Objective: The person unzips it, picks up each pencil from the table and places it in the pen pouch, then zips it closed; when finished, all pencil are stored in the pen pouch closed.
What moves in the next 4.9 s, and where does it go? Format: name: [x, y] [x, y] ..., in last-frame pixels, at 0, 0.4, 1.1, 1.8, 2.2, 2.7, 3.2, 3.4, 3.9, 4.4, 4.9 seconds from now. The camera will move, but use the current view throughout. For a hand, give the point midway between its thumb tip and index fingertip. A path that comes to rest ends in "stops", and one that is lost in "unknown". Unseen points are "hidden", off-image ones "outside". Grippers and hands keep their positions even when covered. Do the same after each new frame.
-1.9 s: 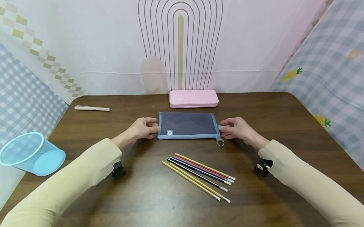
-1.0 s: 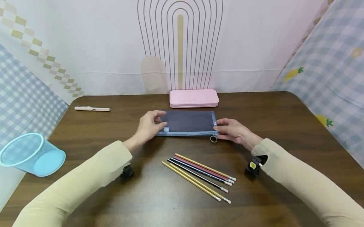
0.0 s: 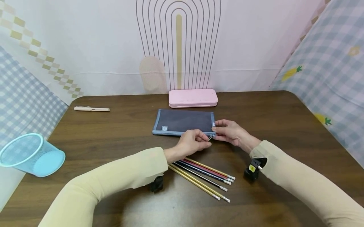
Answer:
blue mesh zipper pouch: [185, 122] [186, 121] [191, 122] [195, 123] [196, 123] [197, 123] [198, 122] [198, 122] [195, 124] [195, 124] [199, 127]
left hand: [210, 143] [201, 140] [178, 137] [166, 135] [160, 135] [161, 135] [159, 136] [160, 136] [164, 129] [167, 122] [170, 125]
right hand: [214, 126] [215, 127] [220, 126] [223, 125] [225, 125] [225, 124] [227, 124] [226, 124] [224, 124] [227, 122] [211, 137]

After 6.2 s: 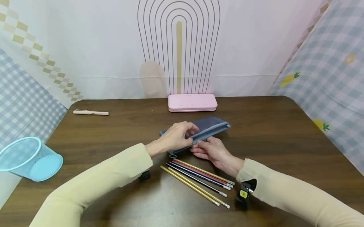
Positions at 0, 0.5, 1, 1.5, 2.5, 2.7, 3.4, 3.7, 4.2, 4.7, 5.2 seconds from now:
yellow pencil: [204, 172] [204, 172] [204, 172] [204, 172] [219, 160] [220, 153] [205, 142] [203, 140] [200, 137] [199, 135] hidden
left hand: [196, 135] [194, 120] [197, 122] [196, 124] [195, 123] [196, 124] [197, 127] stops
right hand: [197, 141] [199, 143] [202, 164] [203, 171] [219, 158] [219, 149] [208, 139] [206, 137] [204, 135] [203, 134] [204, 157]

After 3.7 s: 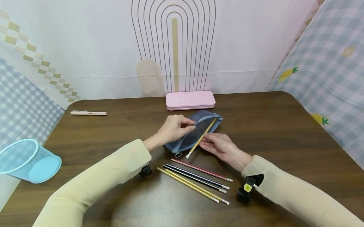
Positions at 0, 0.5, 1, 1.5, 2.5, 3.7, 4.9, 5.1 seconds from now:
red pencil: [202, 170] [202, 170] [202, 170] [202, 170] [202, 170] [209, 143] hidden hidden
right hand: [204, 135] [202, 133] [201, 132] [203, 155] [202, 172] [210, 141] [200, 141] [198, 159]

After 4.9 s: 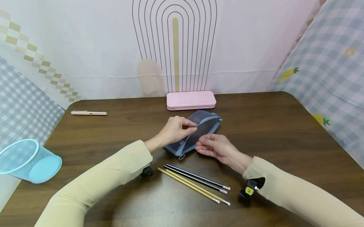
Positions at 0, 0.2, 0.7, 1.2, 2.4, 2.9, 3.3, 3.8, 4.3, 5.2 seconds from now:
dark blue pencil: [198, 177] [198, 177] [198, 176] [199, 177] [218, 157] [207, 146] [203, 140] [199, 137] hidden hidden
right hand: [201, 141] [199, 159] [197, 174] [199, 177] [218, 156] [210, 141] [206, 136] [203, 134] [201, 146] [198, 180]

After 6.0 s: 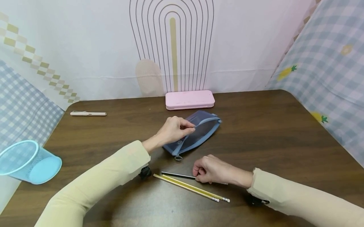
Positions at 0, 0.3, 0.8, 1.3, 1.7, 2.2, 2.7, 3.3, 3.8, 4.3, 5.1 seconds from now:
black pencil: [195, 178] [197, 176] [220, 157] [206, 144] [200, 140] [196, 137] hidden hidden hidden hidden hidden
yellow pencil: [196, 188] [196, 188] [196, 188] [196, 188] [196, 188] [196, 188] [196, 188] [196, 188] [196, 188] [201, 183] [212, 151]
right hand: [198, 179] [203, 177] [219, 156] [208, 141] [204, 138] [200, 136] [198, 153] [194, 186] [198, 186] [203, 182] [213, 146]

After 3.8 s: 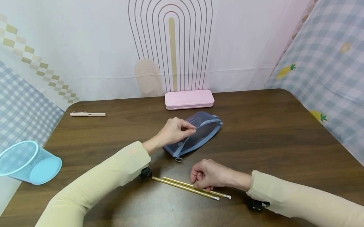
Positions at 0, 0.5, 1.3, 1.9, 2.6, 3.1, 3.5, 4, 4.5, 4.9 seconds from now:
yellow pencil: [197, 187] [201, 182] [212, 150] [202, 142] [197, 136] hidden hidden hidden hidden hidden
yellow pencil: [185, 189] [185, 189] [185, 189] [185, 189] [185, 189] [185, 189] [185, 189] [186, 190] [187, 193] [196, 187]
right hand: [198, 185] [203, 181] [213, 145] [206, 138] [200, 134] [192, 170] [187, 188] [189, 191] [191, 193] [201, 188]

